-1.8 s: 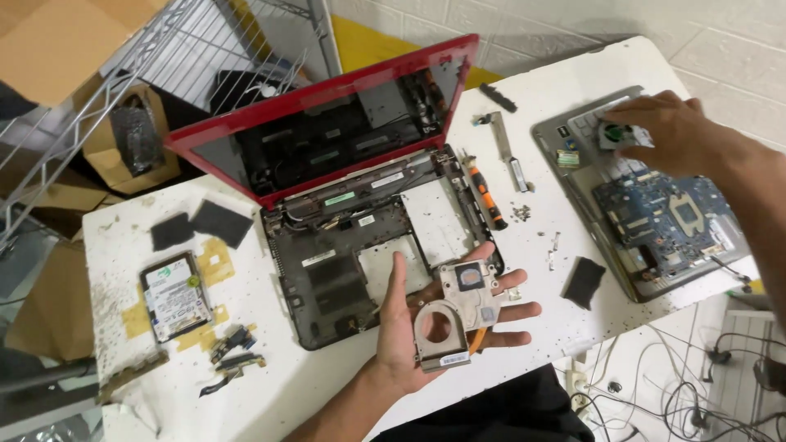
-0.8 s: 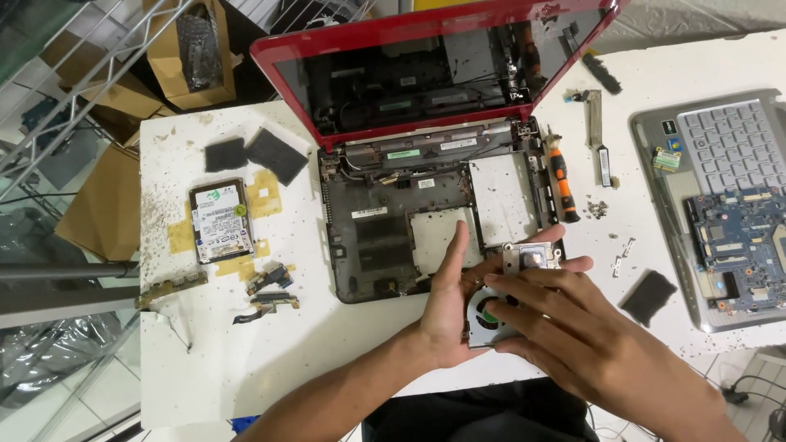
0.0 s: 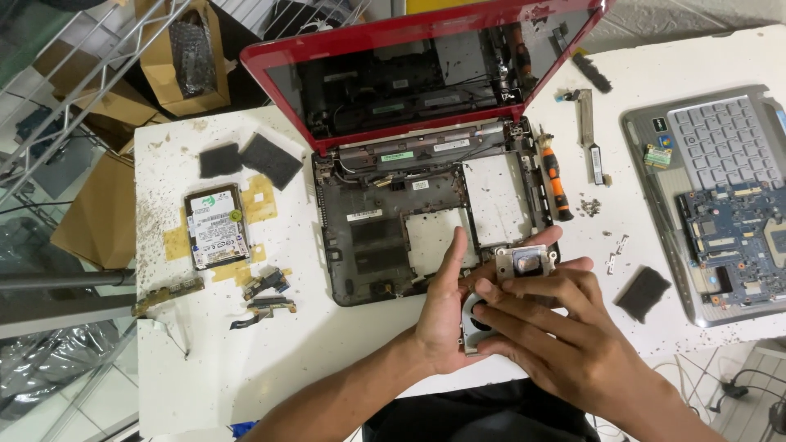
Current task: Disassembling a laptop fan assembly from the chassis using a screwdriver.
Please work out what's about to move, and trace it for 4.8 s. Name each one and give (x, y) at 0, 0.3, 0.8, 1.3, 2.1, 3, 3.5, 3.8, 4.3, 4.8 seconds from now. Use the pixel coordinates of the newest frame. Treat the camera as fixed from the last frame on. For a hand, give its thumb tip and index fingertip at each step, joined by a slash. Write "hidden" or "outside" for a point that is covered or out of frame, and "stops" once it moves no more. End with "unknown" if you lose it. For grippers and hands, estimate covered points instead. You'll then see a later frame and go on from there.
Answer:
metal heatsink with copper pipe: (522, 265) (519, 288) (518, 292) (560, 283) (559, 274) (461, 241) (465, 245) (467, 243) (535, 295) (545, 304)
silver laptop fan with green sticker: (481, 319) (486, 320) (488, 328) (533, 322) (533, 315) (465, 292) (465, 298) (471, 296) (536, 349) hidden
orange and black screwdriver: (554, 177) (554, 177) (554, 177) (554, 177) (554, 177) (554, 177) (551, 172) (646, 169) (613, 370) (572, 351)
left hand: (460, 223)/(561, 234) (451, 226)/(553, 226) (471, 254)/(545, 229) (538, 308)/(560, 295) (547, 342)/(585, 279) (418, 222)/(477, 184) (430, 230)/(484, 189) (446, 233)/(488, 195) (547, 287)/(549, 283) (577, 309)/(582, 306)
right hand: (480, 346)/(477, 304) (588, 320)/(584, 335) (516, 334)/(499, 375) (575, 328)/(552, 361) (564, 313)/(550, 352) (595, 257)/(592, 259) (562, 185)/(578, 208) (658, 192)/(652, 199) (647, 371)/(607, 382) (610, 353)/(564, 354)

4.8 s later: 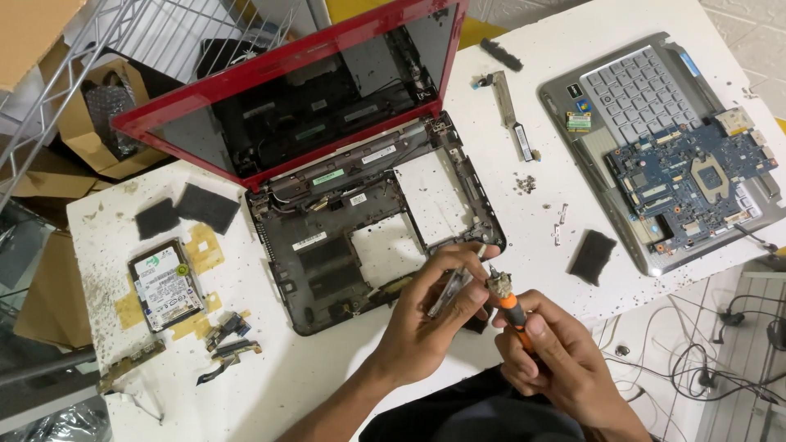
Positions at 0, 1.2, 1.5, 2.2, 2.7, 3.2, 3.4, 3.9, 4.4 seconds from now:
metal heatsink with copper pipe: (452, 287) (441, 296) (447, 305) (415, 287) (408, 289) (410, 292) (412, 292) (408, 295) (407, 298)
orange and black screwdriver: (518, 322) (547, 318) (560, 319) (521, 342) (477, 348) (480, 352) (482, 353) (483, 353) (485, 332)
left hand: (478, 287)/(488, 281) (467, 294)/(485, 288) (472, 302)/(486, 305) (372, 262)/(435, 253) (362, 269)/(426, 254) (364, 278)/(432, 257) (365, 274)/(433, 259) (362, 295)/(433, 262) (351, 311)/(433, 260)
right hand: (534, 318)/(496, 328) (549, 331)/(547, 310) (567, 333)/(567, 308) (533, 362)/(529, 331) (487, 366)/(481, 331) (482, 365)/(497, 363) (496, 372)/(484, 351) (495, 373)/(484, 341) (497, 344)/(494, 317)

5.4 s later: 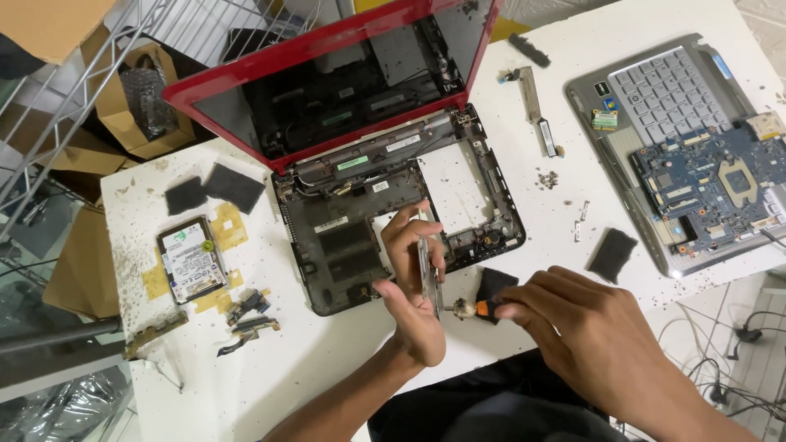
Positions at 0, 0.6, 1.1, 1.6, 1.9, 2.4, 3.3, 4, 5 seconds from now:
metal heatsink with copper pipe: (426, 268) (434, 273) (434, 275) (440, 282) (439, 289) (426, 276) (422, 279) (438, 271) (475, 277)
silver laptop fan with green sticker: (435, 298) (444, 303) (442, 306) (446, 312) (446, 318) (438, 317) (436, 315) (453, 317) hidden
orange and black screwdriver: (495, 309) (503, 312) (513, 319) (517, 327) (517, 332) (485, 328) (483, 328) (518, 313) (562, 291)
left hand: (375, 289)/(440, 238) (378, 296)/(450, 242) (374, 302)/(448, 247) (381, 305)/(454, 249) (375, 308)/(456, 254) (368, 279)/(441, 239) (370, 295)/(436, 258) (400, 247)/(453, 241) (506, 283)/(511, 270)
right hand: (503, 315)/(501, 300) (509, 315)/(499, 300) (495, 339)/(482, 313) (504, 349)/(496, 322) (502, 359)/(499, 322) (514, 350)/(485, 313) (528, 333)/(492, 313) (531, 319)/(520, 297) (559, 298)/(553, 276)

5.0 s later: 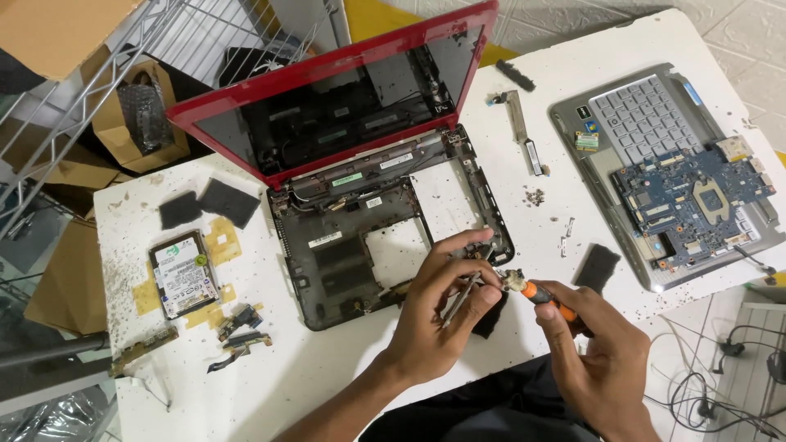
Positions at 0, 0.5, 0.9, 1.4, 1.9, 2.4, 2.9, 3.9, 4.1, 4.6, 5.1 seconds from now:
metal heatsink with copper pipe: (464, 287) (456, 290) (459, 293) (461, 297) (457, 296) (463, 299) (454, 297) (446, 293) (448, 296) (439, 297) (451, 298)
orange and black screwdriver: (547, 301) (536, 305) (535, 307) (526, 313) (538, 315) (537, 309) (525, 310) (532, 326) (533, 328) (538, 328) (547, 327)
left hand: (493, 293)/(499, 280) (486, 287)/(489, 278) (491, 293)/(489, 279) (482, 289)/(484, 278) (483, 286)/(485, 275) (487, 295)/(487, 283) (474, 285)/(479, 284) (464, 295)/(469, 297) (470, 294)/(475, 295) (462, 292)/(475, 290) (463, 295)/(476, 300)
right hand: (544, 308)/(538, 286) (553, 312)/(545, 344) (556, 311)/(523, 314) (520, 320)/(523, 300) (520, 322)/(542, 301) (547, 309)/(542, 315) (539, 310)/(531, 314) (532, 327)/(554, 337) (541, 325)/(547, 325) (553, 327)/(548, 326) (538, 342)/(553, 315)

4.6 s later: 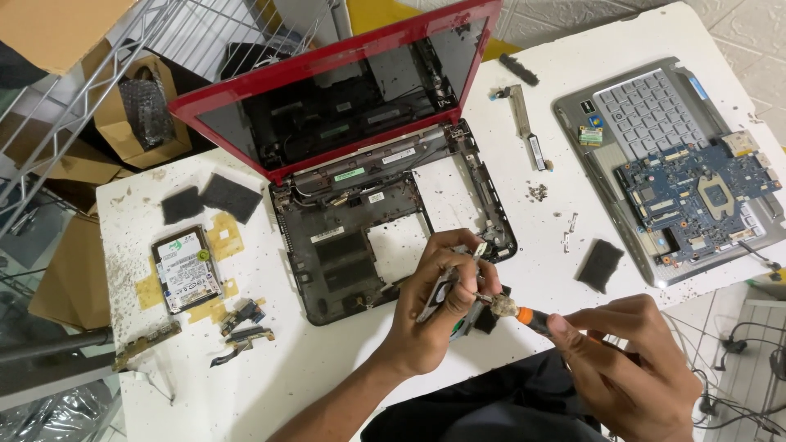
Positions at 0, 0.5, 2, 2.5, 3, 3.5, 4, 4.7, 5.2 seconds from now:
metal heatsink with copper pipe: (442, 291) (454, 292) (450, 231) (452, 235) (446, 239) (464, 252) (472, 256) (475, 258) (484, 251)
silver laptop fan with green sticker: (459, 325) hidden (452, 275) (456, 280) (460, 280) (463, 282) (464, 287) (468, 287) (482, 311)
orange and black screwdriver: (542, 323) (551, 322) (633, 304) (590, 315) (587, 325) (570, 324) (564, 322) (568, 323) (585, 313)
left hand: (466, 286)/(478, 284) (466, 290)/(480, 295) (437, 233)/(456, 205) (460, 257)/(459, 204) (459, 272)/(446, 201) (471, 288)/(473, 220) (476, 291)/(484, 226) (481, 293)/(487, 228) (485, 291)/(499, 275)
right hand: (557, 322)/(552, 321) (542, 337)/(557, 310) (625, 311)/(636, 287) (578, 317)/(584, 303) (575, 324)/(587, 305) (551, 326)/(570, 304) (547, 322)/(563, 303) (551, 324)/(571, 310) (574, 316)/(584, 298)

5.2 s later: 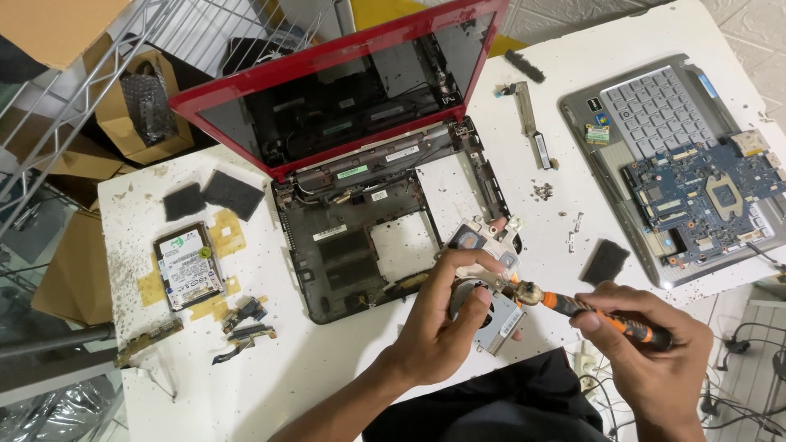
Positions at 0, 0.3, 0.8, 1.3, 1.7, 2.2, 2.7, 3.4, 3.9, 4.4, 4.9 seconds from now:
orange and black screwdriver: (589, 314) (593, 318) (599, 325) (614, 319) (581, 321) (583, 323) (572, 305) (545, 303) (534, 311) stops
left hand: (490, 293)/(504, 277) (491, 291)/(497, 282) (502, 296)/(510, 289) (500, 292)/(513, 277) (493, 292)/(500, 270) (497, 300)/(504, 281) (490, 290)/(511, 288) (479, 282)/(500, 285) (481, 283)/(500, 299) stops
right hand: (579, 317)/(589, 299) (579, 319)/(588, 303) (586, 327)/(594, 309) (599, 317)/(606, 304) (564, 323)/(574, 306) (567, 328)/(572, 312) (569, 320)/(562, 292) (538, 318)/(543, 289) (518, 320)/(526, 290) (516, 319)/(523, 291) (522, 308)/(525, 309)

